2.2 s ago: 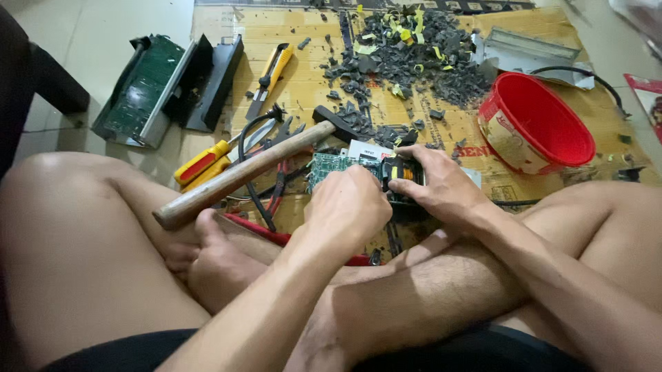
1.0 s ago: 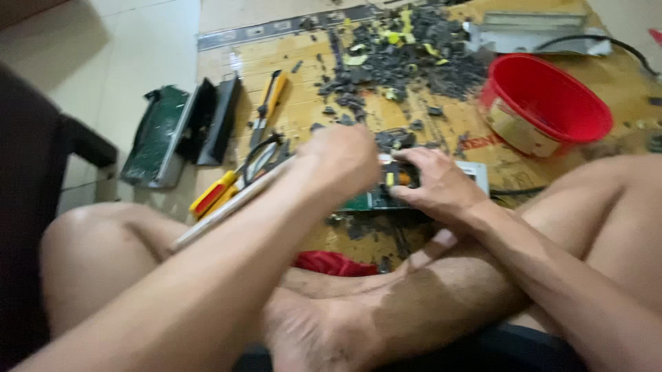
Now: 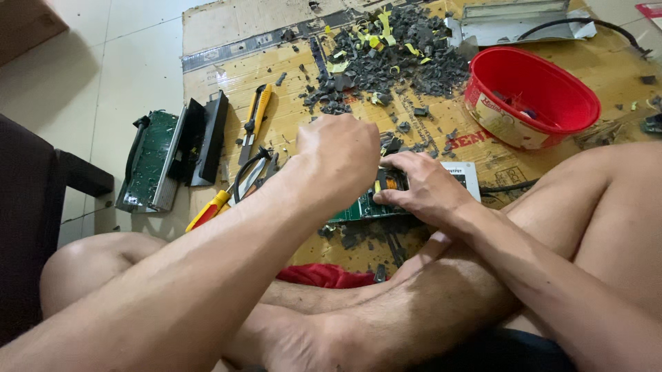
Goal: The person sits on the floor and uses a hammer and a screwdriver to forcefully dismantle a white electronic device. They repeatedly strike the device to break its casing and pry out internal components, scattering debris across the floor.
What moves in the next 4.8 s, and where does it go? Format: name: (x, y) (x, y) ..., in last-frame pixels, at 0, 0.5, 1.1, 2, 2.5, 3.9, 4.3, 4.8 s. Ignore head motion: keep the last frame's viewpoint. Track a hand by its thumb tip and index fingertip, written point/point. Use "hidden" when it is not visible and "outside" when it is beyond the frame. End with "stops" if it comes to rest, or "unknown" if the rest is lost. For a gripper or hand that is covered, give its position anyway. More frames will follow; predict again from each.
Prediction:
green circuit board: (374, 198) (376, 207) (363, 198) (380, 210) (367, 195) (359, 185) (359, 192) (368, 197)
wooden-handled screwdriver: hidden hidden (426, 124) hidden hidden (371, 185) (370, 193) (385, 205)
left hand: (357, 154)/(355, 165) (386, 150)/(383, 160) (308, 179)/(299, 198) (384, 157)/(373, 176) (362, 157)/(357, 157) (367, 195)/(362, 219) (366, 201)/(374, 229) (383, 215)/(395, 240)
right hand: (376, 195)/(379, 162) (375, 193)/(383, 162) (393, 157)/(395, 159) (386, 182)/(382, 182) (424, 208)/(420, 165) (390, 191)/(408, 167) (394, 198)/(411, 166) (396, 204)/(416, 173)

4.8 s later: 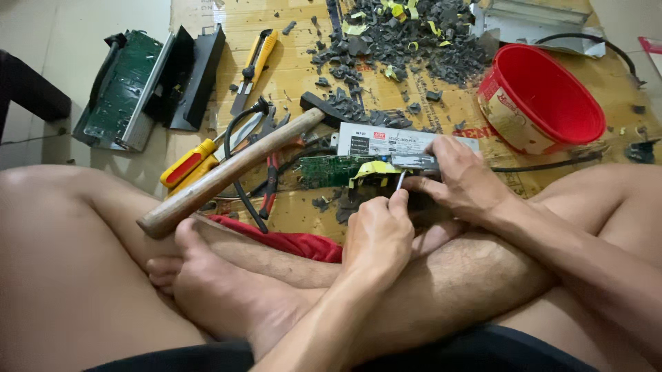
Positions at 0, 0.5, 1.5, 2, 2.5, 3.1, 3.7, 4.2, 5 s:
green circuit board: (372, 172) (371, 170) (356, 177) (349, 186) (358, 188) (356, 186) (364, 188) (351, 183) (346, 161)
wooden-handled screwdriver: (400, 182) (397, 185) (374, 199) (345, 191) (348, 188) (353, 175) (355, 189) (358, 201) (361, 197)
left hand: (399, 192)/(401, 220) (394, 194)/(398, 226) (373, 207)/(353, 229) (337, 193)/(312, 225) (340, 186)/(317, 193) (347, 173)/(320, 166) (347, 191)/(329, 197) (347, 204)/(329, 225) (371, 197)/(368, 207)
right hand: (402, 183)/(425, 156) (405, 185)/(426, 159) (385, 207)/(399, 179) (388, 210)/(400, 191) (396, 210)/(395, 189) (397, 206)/(395, 186) (397, 208)/(398, 185) (390, 212)/(394, 184) (392, 203)/(405, 177)

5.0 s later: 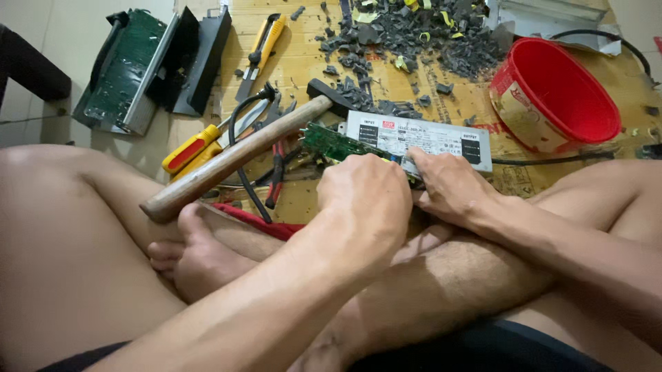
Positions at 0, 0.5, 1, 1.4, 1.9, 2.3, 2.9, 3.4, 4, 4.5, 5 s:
green circuit board: (357, 151) (362, 158) (368, 144) (365, 138) (407, 128) (405, 121) (333, 121) (373, 134) (374, 122) (389, 127) (385, 117)
wooden-handled screwdriver: (374, 188) (376, 185) hidden hidden hidden (420, 124) hidden hidden hidden hidden hidden
left hand: (385, 188)/(381, 198) (374, 189)/(349, 208) (395, 171)/(389, 191) (398, 175)/(380, 193) (398, 123)/(384, 144) (420, 126)/(387, 142) (414, 121)/(399, 132) (483, 182)/(448, 150) (485, 131)/(459, 146) (477, 158)/(459, 156) (411, 154)/(411, 154)
right hand: (403, 195)/(417, 170) (401, 192)/(409, 170) (414, 189)/(420, 165) (427, 181)/(420, 167) (431, 119)/(462, 106) (434, 149)/(458, 100) (431, 153)/(453, 121) (417, 152)/(424, 118) (414, 146)/(422, 125) (423, 164)/(429, 153) (408, 170)/(437, 136)

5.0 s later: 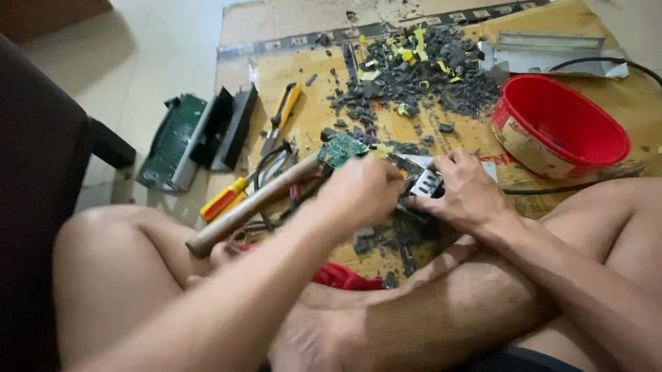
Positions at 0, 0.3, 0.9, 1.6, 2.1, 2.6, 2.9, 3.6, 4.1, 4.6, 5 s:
green circuit board: (385, 161) (379, 175) (362, 174) (358, 183) (345, 187) (350, 187) (357, 180) (378, 170) (382, 202) (393, 195) (388, 176)
wooden-handled screwdriver: hidden (396, 211) (366, 230) (378, 240) (372, 243) (372, 238) (373, 226) (383, 187) (386, 187) stops
white power supply unit: (426, 165) (426, 165) (426, 165) (415, 188) (378, 195) stops
left hand: (404, 193)/(407, 192) (390, 228)/(398, 210) (357, 244)/(367, 240) (371, 247)/(377, 253) (367, 251)/(370, 249) (363, 250)/(367, 253) (365, 241)/(371, 236) (375, 193)/(373, 201) (367, 178)/(360, 188) (359, 164)/(362, 175) (361, 166)/(359, 180)
right hand: (410, 207)/(435, 174) (411, 202)/(419, 173) (396, 202)/(410, 174) (406, 145)/(426, 183) (364, 227)/(372, 178) (368, 219)/(379, 182) (384, 184)/(396, 189) (405, 159)/(417, 186) (394, 217)/(400, 190) (404, 197)/(398, 194) (394, 198)/(394, 196)

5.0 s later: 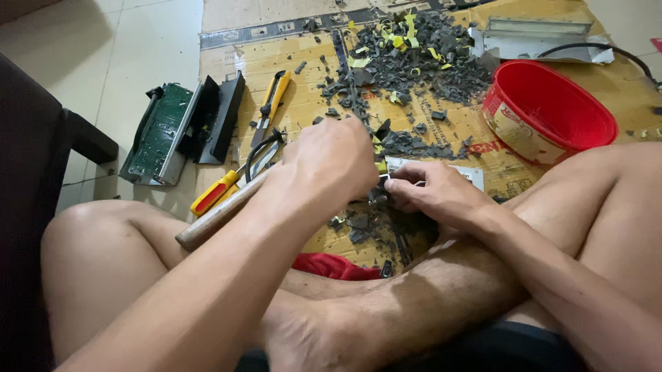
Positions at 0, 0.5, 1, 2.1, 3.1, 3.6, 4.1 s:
green circuit board: (379, 165) (350, 151) (370, 152) (375, 144) (405, 173) (394, 173) (396, 174)
wooden-handled screwdriver: (383, 177) (344, 188) (323, 225) (337, 227) (351, 218) (344, 190) (341, 182)
left hand: (352, 156)/(350, 170) (329, 186)/(332, 187) (308, 231)/(307, 235) (315, 237)/(315, 234) (336, 225)/(348, 229) (337, 199)/(347, 195) (328, 186)/(346, 183)
right hand: (385, 188)/(384, 185) (387, 193)/(384, 172) (396, 191)/(399, 167) (373, 153)/(400, 148) (404, 202)/(383, 154) (392, 202)/(374, 148) (377, 203)/(376, 151)

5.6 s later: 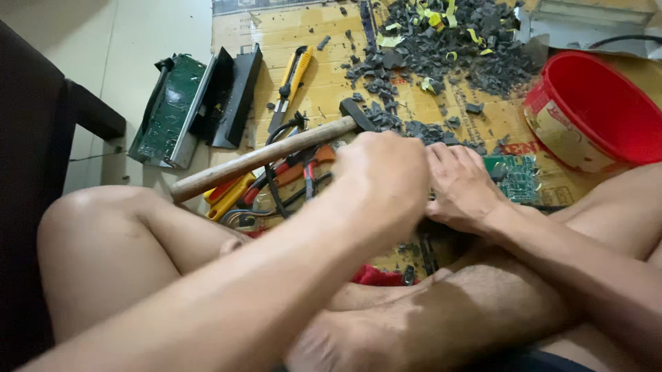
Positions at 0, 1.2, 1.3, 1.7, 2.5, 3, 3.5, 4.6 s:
green circuit board: (502, 178) (507, 170) (508, 173) (447, 177) (437, 174) (441, 177) (439, 177) (433, 175)
left hand: (420, 160)/(404, 180) (449, 181)/(434, 162) (426, 171)/(423, 174) (358, 234)/(362, 231) (393, 214)/(399, 223) (378, 234)/(380, 243) (378, 208)/(383, 218) (386, 208)/(387, 213)
right hand: (423, 200)/(422, 158) (421, 187)/(423, 154) (421, 195)/(427, 160) (405, 208)/(416, 149) (425, 205)/(418, 148) (405, 206)/(416, 146) (415, 206)/(414, 145) (402, 198)/(415, 148)

